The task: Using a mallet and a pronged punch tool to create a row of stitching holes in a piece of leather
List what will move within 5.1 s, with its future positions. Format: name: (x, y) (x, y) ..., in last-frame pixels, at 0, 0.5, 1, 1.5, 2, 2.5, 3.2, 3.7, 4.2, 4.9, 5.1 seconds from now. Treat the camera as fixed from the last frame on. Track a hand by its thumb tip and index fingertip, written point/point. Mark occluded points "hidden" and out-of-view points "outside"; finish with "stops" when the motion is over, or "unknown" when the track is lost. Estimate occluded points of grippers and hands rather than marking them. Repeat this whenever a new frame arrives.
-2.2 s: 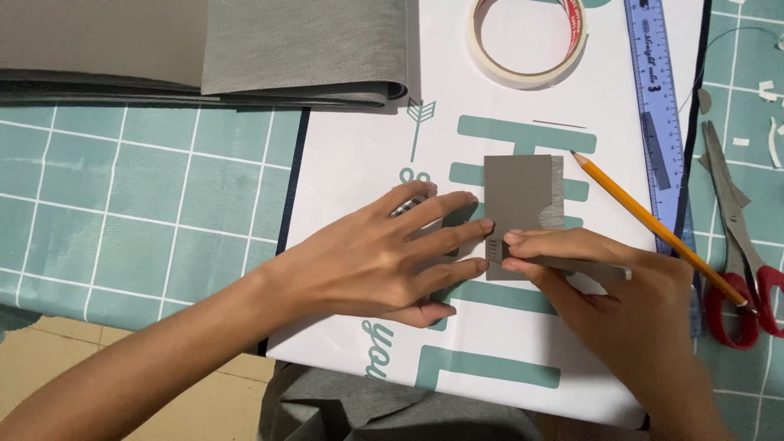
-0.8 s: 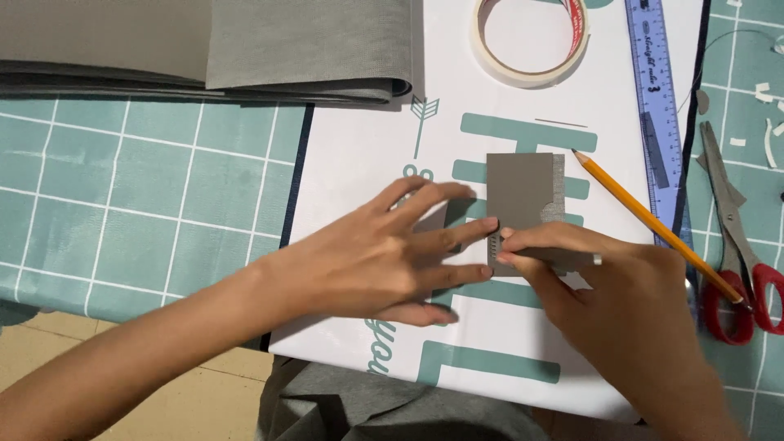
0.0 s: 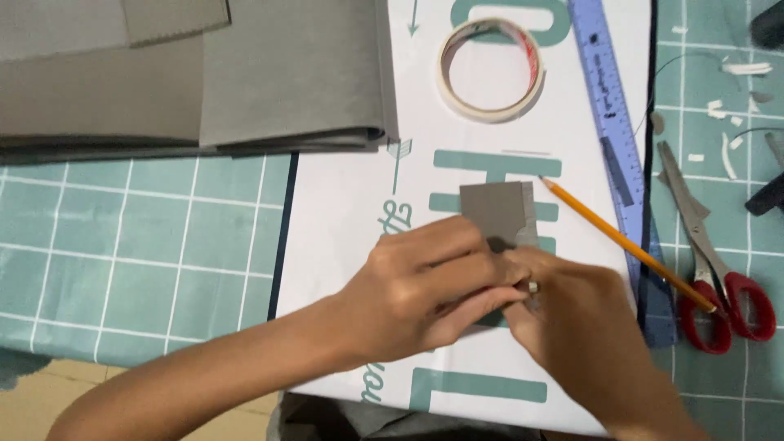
metal pronged stitching punch: (517, 284) (508, 280) (502, 277) (482, 278) (483, 277) (484, 278) (491, 278) (489, 272) (485, 268) (493, 272) (504, 271)
black mallet: (768, 198) outside outside (610, 317) (578, 274) (617, 252) (623, 259) (695, 237) (693, 215) (651, 234) (651, 234)
left hand: (512, 287)/(514, 281) (512, 292)/(510, 275) (494, 293)/(484, 276) (489, 290)/(473, 282) (489, 292)/(470, 283) (488, 292)/(466, 287) (487, 291)/(464, 287) (488, 288)/(462, 287) (489, 287)/(461, 281) (474, 299)/(466, 266) (453, 326)/(460, 295)

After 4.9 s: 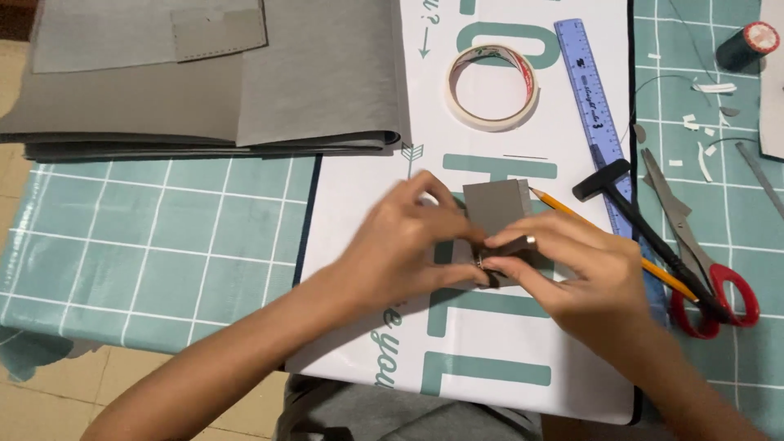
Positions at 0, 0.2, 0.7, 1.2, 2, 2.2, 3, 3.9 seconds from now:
metal pronged stitching punch: (506, 247) (514, 251) (529, 248) (554, 237) (526, 241) (527, 242) (526, 249) (522, 244)
left hand: (488, 276)/(480, 246) (469, 302)/(475, 273) (468, 344)/(486, 277) (462, 338)/(483, 280) (463, 338)/(466, 257) stops
right hand: (486, 262)/(493, 251) (485, 269)/(492, 259) (495, 259)/(499, 255) (508, 253)/(515, 249) (485, 248)/(492, 238) (486, 248)/(493, 236) (488, 249)/(488, 243) (484, 242)/(487, 242)

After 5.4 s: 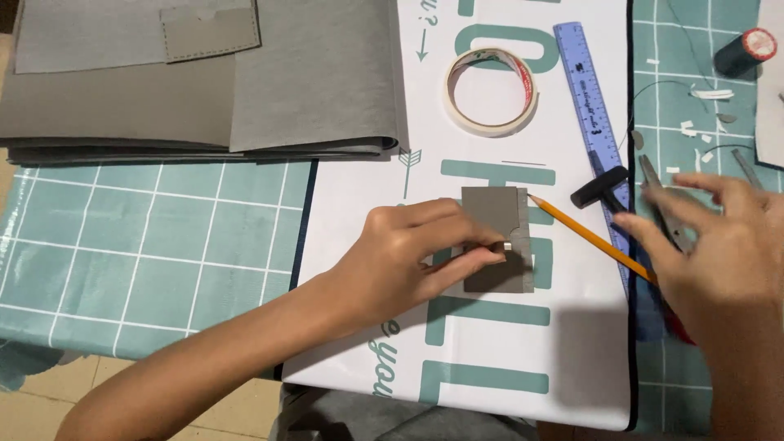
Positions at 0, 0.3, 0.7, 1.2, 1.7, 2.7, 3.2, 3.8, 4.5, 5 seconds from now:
metal pronged stitching punch: (490, 247) (494, 244) (498, 245) (507, 256) (527, 260) (509, 251) (495, 253) (490, 248) stops
black mallet: (625, 220) (689, 201) (619, 251) (529, 250) (514, 237) (508, 238) (597, 204) (608, 261) (626, 228) (594, 258)
left hand: (496, 259)/(499, 242) (494, 259)/(491, 243) (494, 260)/(482, 249) (472, 299)/(468, 221) (480, 286)/(467, 218) (505, 279)/(487, 232) (520, 263)/(512, 242) (489, 261)/(485, 247) (487, 255)/(474, 251) (486, 254)/(474, 251)
right hand: (624, 214)/(655, 184) (678, 220)/(678, 197) (550, 272)/(566, 234) (477, 269)/(494, 248) (484, 264)/(496, 248) (488, 264)/(494, 262) (551, 229)/(555, 216) (552, 254)/(550, 231) (516, 265)/(533, 252) (538, 263)/(524, 245)

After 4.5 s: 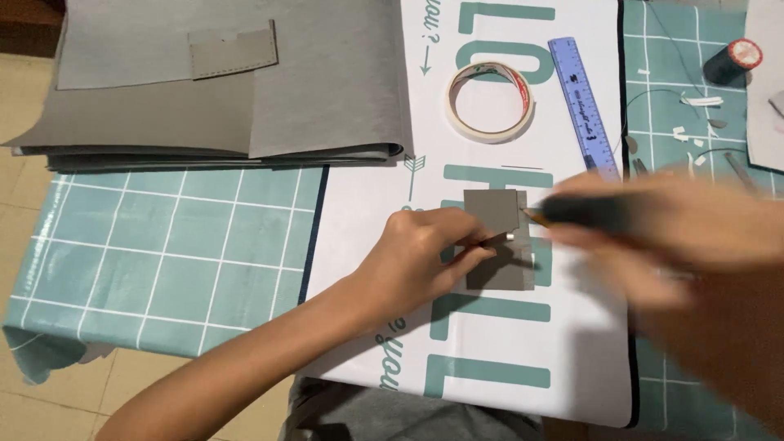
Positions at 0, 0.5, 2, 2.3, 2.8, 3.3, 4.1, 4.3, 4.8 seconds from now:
metal pronged stitching punch: (492, 240) (490, 241) (522, 241) (514, 243) (501, 242) (519, 221) (521, 228) stops
black mallet: (606, 216) (577, 241) (618, 195) (619, 202) stops
left hand: (488, 251)/(476, 246) (487, 250)/(475, 247) (489, 263)/(496, 239) (486, 263)/(491, 238) (484, 277)/(474, 212) (486, 280)/(474, 206) (487, 285)/(473, 191) stops
right hand: (512, 253)/(527, 242) (530, 249)/(517, 234) (587, 189)/(577, 148) (492, 271)/(489, 219) (478, 246)/(481, 239) (489, 237)/(490, 226) stops

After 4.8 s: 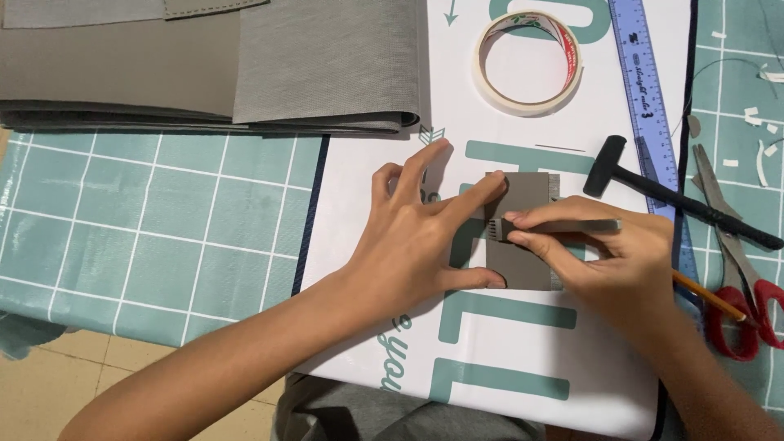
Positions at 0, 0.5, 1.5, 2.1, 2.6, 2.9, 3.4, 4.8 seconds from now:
metal pronged stitching punch: (554, 227) (551, 227) (544, 230) (545, 226) (545, 234) (545, 240) (541, 227) (524, 218)
left hand: (502, 286)/(497, 177) (502, 285)/(497, 178) (504, 285)/(495, 176) (502, 286)/(493, 177) (503, 286)/(493, 177) (502, 286)/(492, 179) (502, 286)/(492, 178) (519, 238)/(518, 220)
right hand: (506, 232)/(520, 225) (505, 229)/(520, 223) (505, 224)/(515, 227) (504, 224)/(514, 226) (509, 223)/(513, 230) (517, 228)/(513, 230) (508, 221)/(511, 226) (635, 186)/(651, 171)

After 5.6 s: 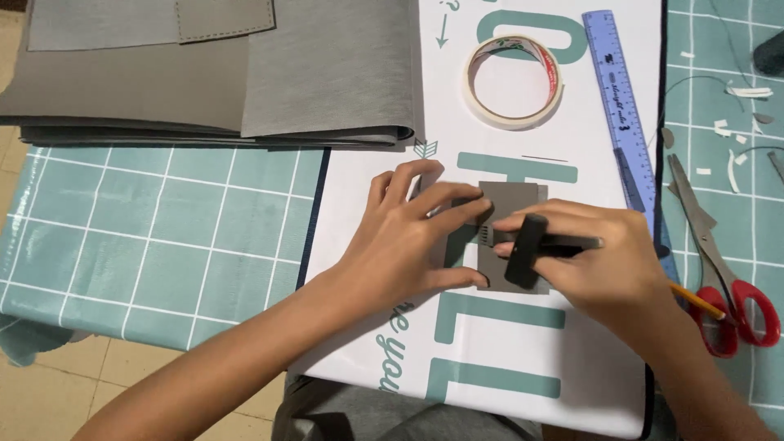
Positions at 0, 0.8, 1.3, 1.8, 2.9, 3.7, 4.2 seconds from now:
metal pronged stitching punch: (544, 239) (547, 241) (545, 250) (545, 239) (544, 243) (535, 233) (528, 225)
black mallet: (551, 251) (550, 250) (549, 260) (550, 250) (549, 255) (541, 246) (545, 235)
left hand: (485, 285)/(487, 203) (496, 289)/(490, 198) (494, 291)/(487, 195) (495, 292)/(488, 195) (493, 293)/(486, 196) (492, 293)/(485, 195) (509, 239)/(518, 180)
right hand: (500, 250)/(500, 233) (508, 249)/(501, 240) (516, 254)/(501, 235) (494, 250)/(505, 253) (537, 251)/(508, 237) (509, 227)/(547, 270) (517, 230)/(542, 232)

